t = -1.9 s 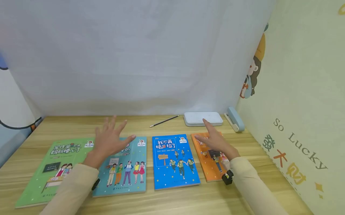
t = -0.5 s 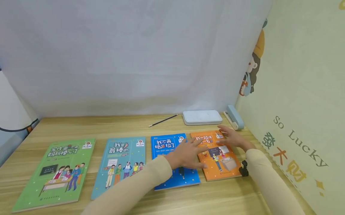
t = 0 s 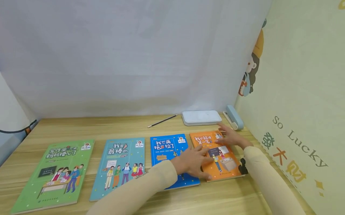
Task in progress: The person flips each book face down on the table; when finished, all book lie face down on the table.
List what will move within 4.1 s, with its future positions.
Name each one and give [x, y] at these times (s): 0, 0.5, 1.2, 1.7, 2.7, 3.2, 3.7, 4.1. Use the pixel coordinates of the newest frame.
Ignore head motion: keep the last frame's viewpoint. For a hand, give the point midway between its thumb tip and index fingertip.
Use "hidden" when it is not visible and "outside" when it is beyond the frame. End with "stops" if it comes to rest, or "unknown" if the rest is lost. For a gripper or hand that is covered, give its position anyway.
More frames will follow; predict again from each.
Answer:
orange book: [216, 155] [216, 155] [216, 155] [217, 153] [218, 153] [220, 149] [221, 142] [220, 138]
right hand: [211, 130] [210, 128] [212, 125] [215, 130] [217, 128] [219, 123] [225, 116] [228, 112]

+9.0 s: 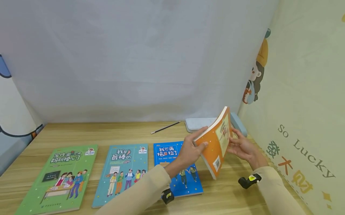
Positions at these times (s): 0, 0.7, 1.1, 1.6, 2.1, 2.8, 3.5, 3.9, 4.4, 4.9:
orange book: [218, 142] [218, 149] [219, 154] [217, 153] [217, 146] [216, 141] [220, 147] [224, 156] [226, 161] [226, 163]
left hand: [204, 132] [203, 126] [210, 133] [205, 135] [201, 131] [198, 129] [202, 136] [205, 146] [206, 152] [207, 154]
right hand: [224, 131] [226, 134] [225, 133] [224, 131] [229, 130] [225, 141] [229, 145] [233, 150] [234, 155] [233, 157]

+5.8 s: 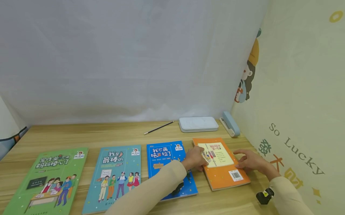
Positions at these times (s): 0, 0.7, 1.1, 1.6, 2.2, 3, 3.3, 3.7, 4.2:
left hand: [202, 154] [199, 147] [186, 142] [170, 153] [164, 182] [162, 189] [162, 189] [163, 188] [164, 187]
right hand: [229, 157] [230, 155] [222, 145] [197, 137] [179, 138] [173, 136] [176, 134] [176, 138] [175, 140]

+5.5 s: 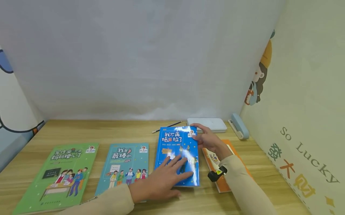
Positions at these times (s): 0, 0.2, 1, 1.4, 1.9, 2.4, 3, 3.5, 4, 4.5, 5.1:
bright blue book: [177, 155] [176, 153] [176, 146] [178, 143] [180, 138] [183, 137] [182, 134] [179, 132] [175, 134] stops
left hand: [186, 179] [191, 176] [191, 164] [186, 157] [184, 152] [182, 149] [177, 142] [171, 132] [166, 128] [161, 125] [161, 125]
right hand: [189, 129] [189, 127] [192, 124] [194, 124] [193, 124] [193, 125] [193, 120] [193, 118] [192, 121] [189, 124] [188, 127]

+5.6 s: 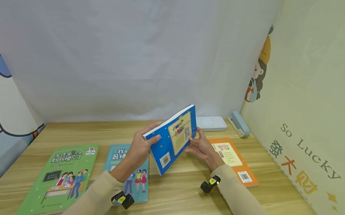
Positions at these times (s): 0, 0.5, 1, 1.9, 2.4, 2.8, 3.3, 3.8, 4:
bright blue book: [172, 138] [173, 143] [173, 148] [172, 150] [171, 139] [171, 135] [174, 141] [179, 154] [181, 159]
left hand: [159, 127] [157, 124] [164, 127] [163, 136] [157, 128] [156, 125] [159, 131] [162, 143] [164, 149]
right hand: [188, 130] [188, 132] [187, 132] [187, 128] [188, 128] [184, 134] [185, 138] [189, 147] [190, 152]

